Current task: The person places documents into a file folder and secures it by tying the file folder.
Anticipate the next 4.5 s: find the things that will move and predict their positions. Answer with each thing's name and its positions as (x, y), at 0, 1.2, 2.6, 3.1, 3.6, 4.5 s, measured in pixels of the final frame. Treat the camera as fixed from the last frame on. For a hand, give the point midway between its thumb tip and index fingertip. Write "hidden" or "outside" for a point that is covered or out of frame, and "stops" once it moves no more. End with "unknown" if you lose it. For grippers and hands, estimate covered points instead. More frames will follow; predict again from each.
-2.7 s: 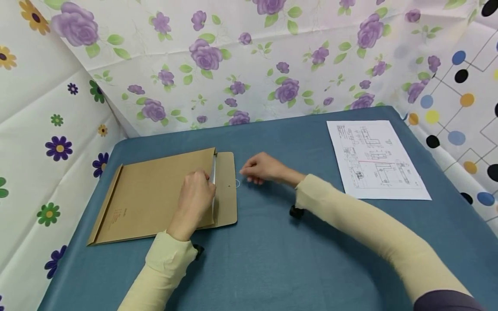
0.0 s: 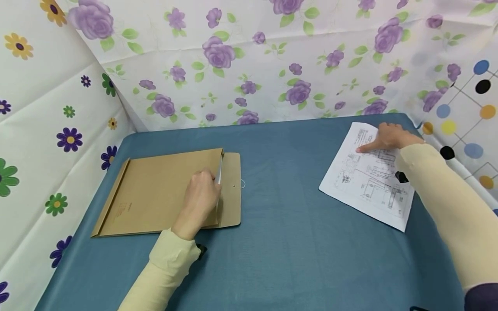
white sheet with technical drawing: (373, 174) (358, 169) (353, 158) (321, 157) (285, 159) (272, 187)
right hand: (366, 141) (384, 154) (383, 152) (352, 151) (319, 160) (304, 185)

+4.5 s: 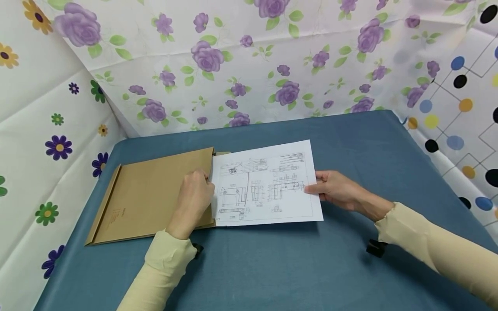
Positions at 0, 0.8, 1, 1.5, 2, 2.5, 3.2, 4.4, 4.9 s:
white sheet with technical drawing: (265, 186) (234, 190) (233, 189) (226, 186) (225, 188) (224, 188) (215, 191) (214, 188) (212, 174)
right hand: (297, 183) (270, 183) (269, 180) (262, 173) (264, 178) (261, 183) (238, 192) (214, 191) (212, 191)

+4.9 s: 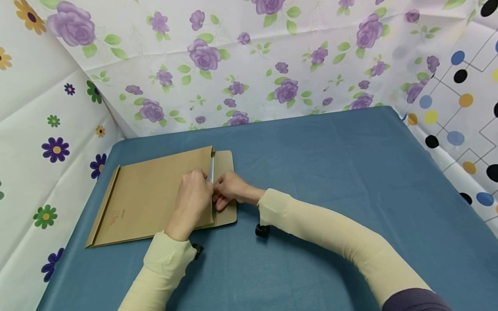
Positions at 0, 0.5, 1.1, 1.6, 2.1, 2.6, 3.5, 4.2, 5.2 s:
brown string-tie file envelope: (161, 194) (161, 195) (161, 192) (175, 192) (213, 190) (237, 184) (253, 183) stops
left hand: (204, 180) (205, 179) (202, 175) (221, 182) (237, 188) (258, 185) (275, 183) (277, 186) (274, 171)
right hand: (212, 191) (236, 159) (226, 180) (240, 184) (271, 177) (290, 165) (294, 137) (301, 155) (288, 145)

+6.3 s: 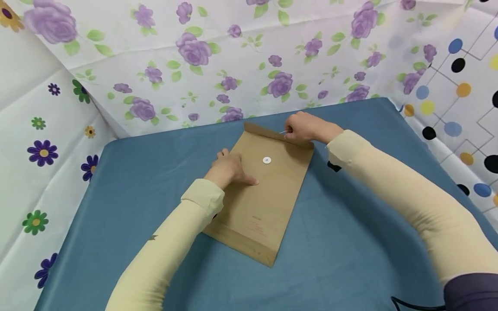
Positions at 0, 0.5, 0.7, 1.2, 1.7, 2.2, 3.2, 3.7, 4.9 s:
brown string-tie file envelope: (258, 190) (258, 191) (259, 192) (269, 198) (272, 200) stops
left hand: (245, 169) (239, 174) (239, 175) (244, 181) (265, 169) (283, 160) (261, 165) (245, 160) (256, 165)
right hand: (286, 137) (287, 132) (286, 133) (280, 142) (280, 143) (278, 143) (281, 151) (276, 155) (282, 170)

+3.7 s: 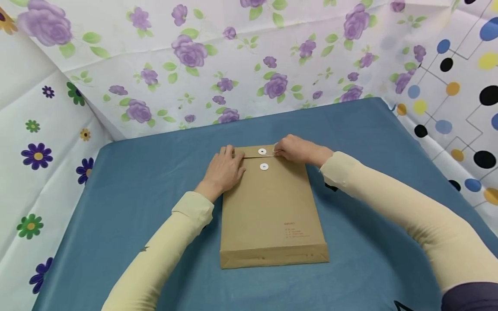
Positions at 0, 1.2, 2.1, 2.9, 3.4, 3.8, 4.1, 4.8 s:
left hand: (242, 160) (254, 165) (264, 168) (263, 169) (255, 165) (252, 165) stops
right hand: (273, 155) (279, 170) (282, 180) (270, 182) (259, 182) (244, 167) (244, 156) (252, 147)

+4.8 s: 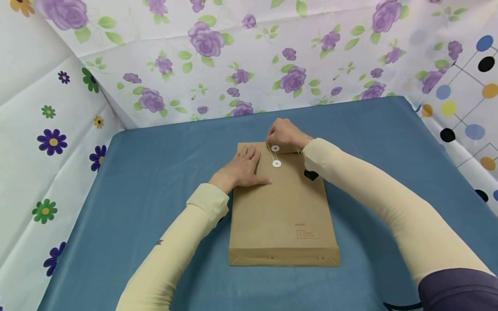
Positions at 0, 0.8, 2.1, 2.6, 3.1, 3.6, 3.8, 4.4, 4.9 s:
left hand: (262, 164) (263, 163) (263, 165) (259, 164) (243, 155) (242, 157) (243, 160) (246, 164) (248, 161)
right hand: (265, 142) (276, 141) (278, 151) (275, 150) (267, 147) (275, 163) (275, 168) (268, 170) (262, 157)

